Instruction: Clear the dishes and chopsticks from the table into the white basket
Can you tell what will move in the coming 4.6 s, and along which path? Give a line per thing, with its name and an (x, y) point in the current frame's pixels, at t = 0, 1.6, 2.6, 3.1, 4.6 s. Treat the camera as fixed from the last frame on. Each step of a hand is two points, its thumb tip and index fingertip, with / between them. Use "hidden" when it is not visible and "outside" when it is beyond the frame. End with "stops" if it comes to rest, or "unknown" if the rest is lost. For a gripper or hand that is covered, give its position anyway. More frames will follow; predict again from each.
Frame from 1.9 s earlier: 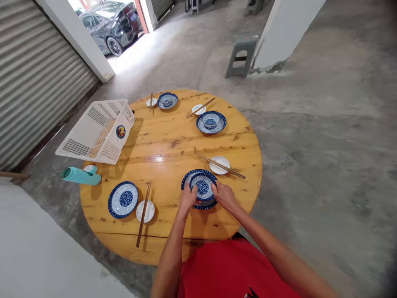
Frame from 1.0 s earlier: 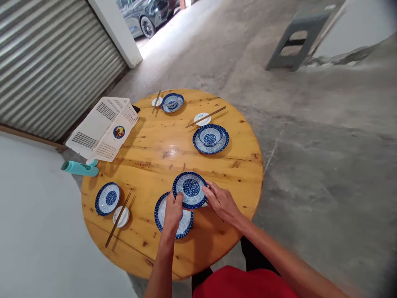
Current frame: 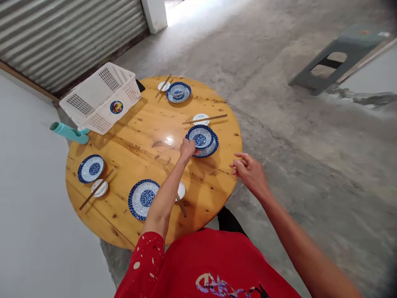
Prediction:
blue patterned bowl: (200, 138) (202, 142) (191, 108) (186, 90) (178, 90)
left hand: (193, 141)/(191, 140) (201, 144)/(196, 145) unknown
right hand: (233, 159)/(231, 155) (210, 140)/(213, 144) (281, 94)/(272, 104) (262, 74)/(257, 82) (202, 54)/(201, 61)

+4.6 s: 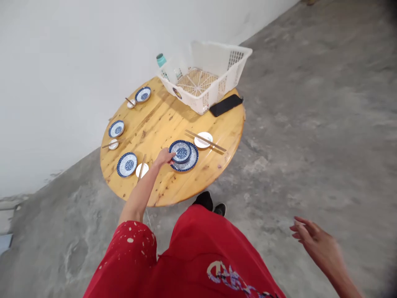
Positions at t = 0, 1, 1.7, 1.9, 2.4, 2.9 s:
blue patterned bowl: (181, 152) (183, 157) (184, 162) (192, 156) (200, 93) (199, 59)
left hand: (175, 156)/(175, 158) (176, 155)/(175, 155) (177, 160)/(176, 163) (185, 154)/(182, 160) (197, 89)/(198, 103) (195, 57)/(198, 62)
right hand: (293, 223)/(290, 220) (185, 152)/(188, 155) (188, 156)/(185, 155) (199, 147)/(193, 150) (209, 90)/(204, 93) (204, 60)/(202, 62)

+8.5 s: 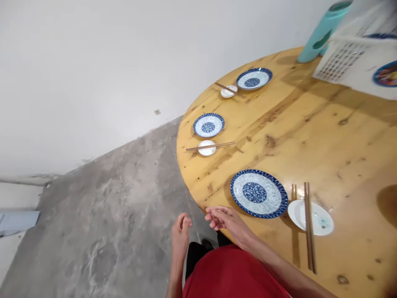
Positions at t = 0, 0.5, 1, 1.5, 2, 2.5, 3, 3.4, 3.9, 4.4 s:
blue patterned plate: (254, 79) (254, 79) (254, 79) (254, 79) (254, 79) (251, 86) (249, 93) (214, 129) (211, 133) (210, 134)
left hand: (188, 218)/(190, 217) (167, 178)/(171, 179) (171, 152)/(175, 154) (185, 121)/(188, 123) (229, 70)/(225, 75) unknown
right hand: (210, 210)/(208, 213) (193, 188)/(195, 189) (187, 173)/(190, 175) (194, 140)/(196, 147) (199, 123)/(200, 134) (195, 118)/(194, 128) (207, 116)/(207, 127) (211, 121)/(209, 128) (207, 134)/(204, 134) (205, 134)/(201, 137)

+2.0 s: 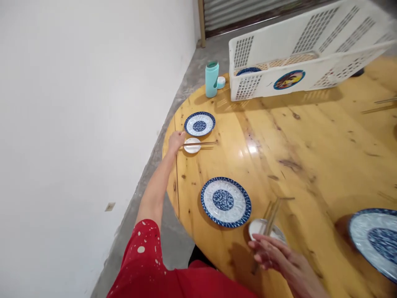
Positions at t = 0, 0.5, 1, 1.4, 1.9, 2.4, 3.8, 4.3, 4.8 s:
blue patterned plate: (200, 124) (207, 131) (215, 139) (227, 195) (223, 199) (221, 199) (372, 231) (364, 229) (381, 244)
right hand: (261, 240)/(253, 238) (229, 226)/(228, 231) (252, 215)/(248, 218) (249, 209)/(248, 214) (243, 217)/(246, 226) (238, 218)/(236, 226) outside outside outside

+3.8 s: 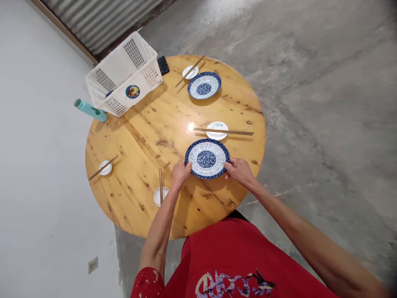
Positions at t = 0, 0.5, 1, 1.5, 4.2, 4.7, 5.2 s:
blue patterned plate: (207, 159) (207, 158) (207, 162) (272, 144) (206, 87) (206, 86) (224, 60)
left hand: (189, 162)/(189, 167) (192, 162)/(185, 164) (190, 163)/(191, 162) (241, 149)/(240, 150) (202, 98)/(197, 105) unknown
right hand: (225, 165)/(225, 171) (224, 162)/(228, 169) (218, 163)/(223, 169) (297, 142)/(300, 153) (212, 78)/(215, 79) (210, 73)/(210, 85) (227, 48)/(232, 57)

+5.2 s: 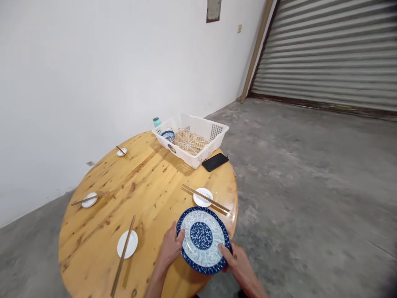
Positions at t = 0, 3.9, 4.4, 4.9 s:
blue patterned plate: (203, 239) (197, 153) stops
left hand: (183, 228)/(183, 225) (202, 198)/(199, 201) (225, 209)/(220, 215) unknown

